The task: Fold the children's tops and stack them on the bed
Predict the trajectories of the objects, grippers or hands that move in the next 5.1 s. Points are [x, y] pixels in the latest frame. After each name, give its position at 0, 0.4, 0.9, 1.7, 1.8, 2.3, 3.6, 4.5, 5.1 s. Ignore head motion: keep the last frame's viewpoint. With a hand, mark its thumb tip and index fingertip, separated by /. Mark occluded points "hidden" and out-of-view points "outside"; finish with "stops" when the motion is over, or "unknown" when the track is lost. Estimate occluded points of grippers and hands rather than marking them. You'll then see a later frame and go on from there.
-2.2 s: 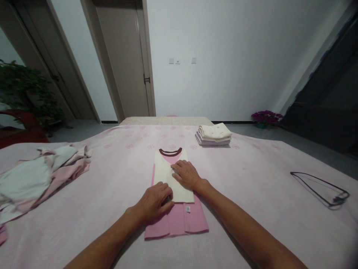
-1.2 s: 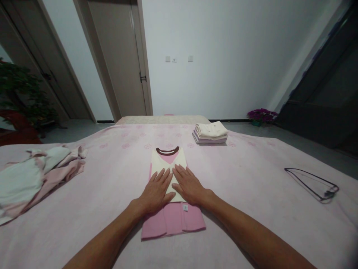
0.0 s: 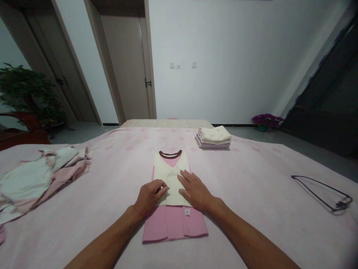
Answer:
left hand: [168, 187]/[166, 191] [167, 188]/[164, 190] [167, 186]/[166, 185] [175, 193]/[176, 177] [175, 193]/[176, 177] unknown
right hand: [181, 191]/[178, 177] [181, 191]/[178, 178] [182, 191]/[178, 177] [183, 186]/[180, 174] [183, 183]/[182, 171] [182, 164]/[184, 156] [193, 187]/[187, 187] [192, 194]/[182, 193] [191, 201]/[181, 195]

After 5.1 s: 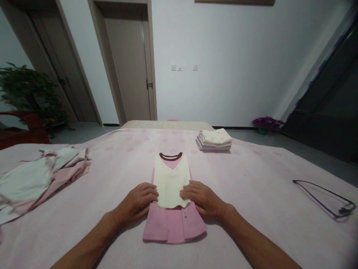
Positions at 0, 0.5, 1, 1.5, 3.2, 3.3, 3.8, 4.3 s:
pink and cream top with brown collar: [172, 197] [172, 177] stops
left hand: [154, 205]/[158, 204] [157, 179]/[157, 184] [154, 180]/[154, 172] [152, 176]/[151, 174] [147, 198]/[156, 176] [147, 202]/[156, 176] [151, 187]/[158, 177] [149, 198]/[158, 176]
right hand: [191, 205]/[181, 198] [190, 175]/[186, 176] [193, 180]/[189, 173] [193, 177]/[190, 174] unknown

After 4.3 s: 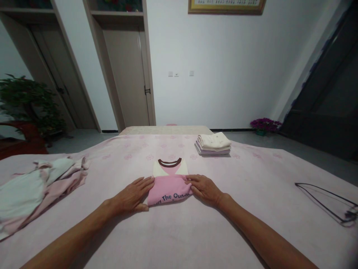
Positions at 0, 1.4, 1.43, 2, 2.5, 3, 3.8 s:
pink and cream top with brown collar: [170, 185] [169, 199] [169, 199] [170, 183] stops
left hand: [148, 209]/[156, 185] [149, 208]/[158, 198] [150, 207]/[158, 198] [154, 185]/[155, 184] [152, 185]/[152, 179] [167, 182]/[167, 173] [140, 176]/[142, 172]
right hand: [192, 188]/[185, 184] [196, 203]/[183, 196] [195, 203]/[182, 196] [190, 179]/[188, 185] [188, 178]/[186, 172] [175, 180]/[174, 168] [177, 170]/[175, 167]

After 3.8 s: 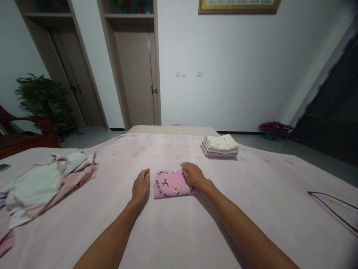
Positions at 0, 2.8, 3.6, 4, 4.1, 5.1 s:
pink and cream top with brown collar: [174, 184] hidden [223, 139] stops
left hand: [148, 174]/[149, 170] [165, 176]/[165, 171] [166, 178]/[167, 174] [166, 177]/[168, 175] [166, 177]/[168, 175] [115, 165]/[113, 157]

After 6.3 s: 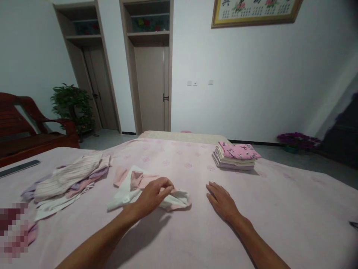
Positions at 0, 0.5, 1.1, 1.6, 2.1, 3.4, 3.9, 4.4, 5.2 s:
white top with pink sleeves: [143, 190] [152, 191] [159, 192] [186, 207] [185, 214] [190, 213] [193, 197] [192, 204] [186, 213]
left hand: [172, 186]/[172, 189] [156, 190]/[158, 185] [166, 194]/[167, 192] [200, 235]/[204, 231] [164, 184]/[167, 183] [166, 179]/[163, 185] [141, 156]/[134, 156] [148, 146]/[145, 145] [175, 178]/[175, 175]
right hand: [209, 195]/[207, 187] [210, 195]/[207, 188] [191, 211]/[187, 194] [221, 184]/[217, 181] [217, 204]/[206, 183] [224, 199]/[228, 202] [249, 167]/[245, 171] [229, 151]/[230, 156] unknown

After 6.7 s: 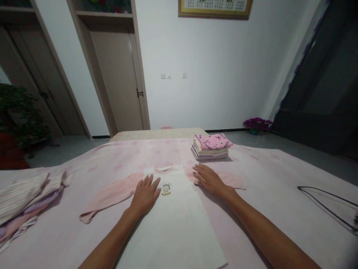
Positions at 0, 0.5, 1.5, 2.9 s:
white top with pink sleeves: [170, 218] [169, 216] [169, 214] [162, 211]
left hand: [159, 189]/[159, 179] [158, 189]/[159, 179] [158, 189]/[159, 178] [198, 194]/[200, 188]
right hand: [199, 175]/[195, 170] [181, 162]/[181, 163] [171, 163]/[173, 162] [233, 170]/[234, 169]

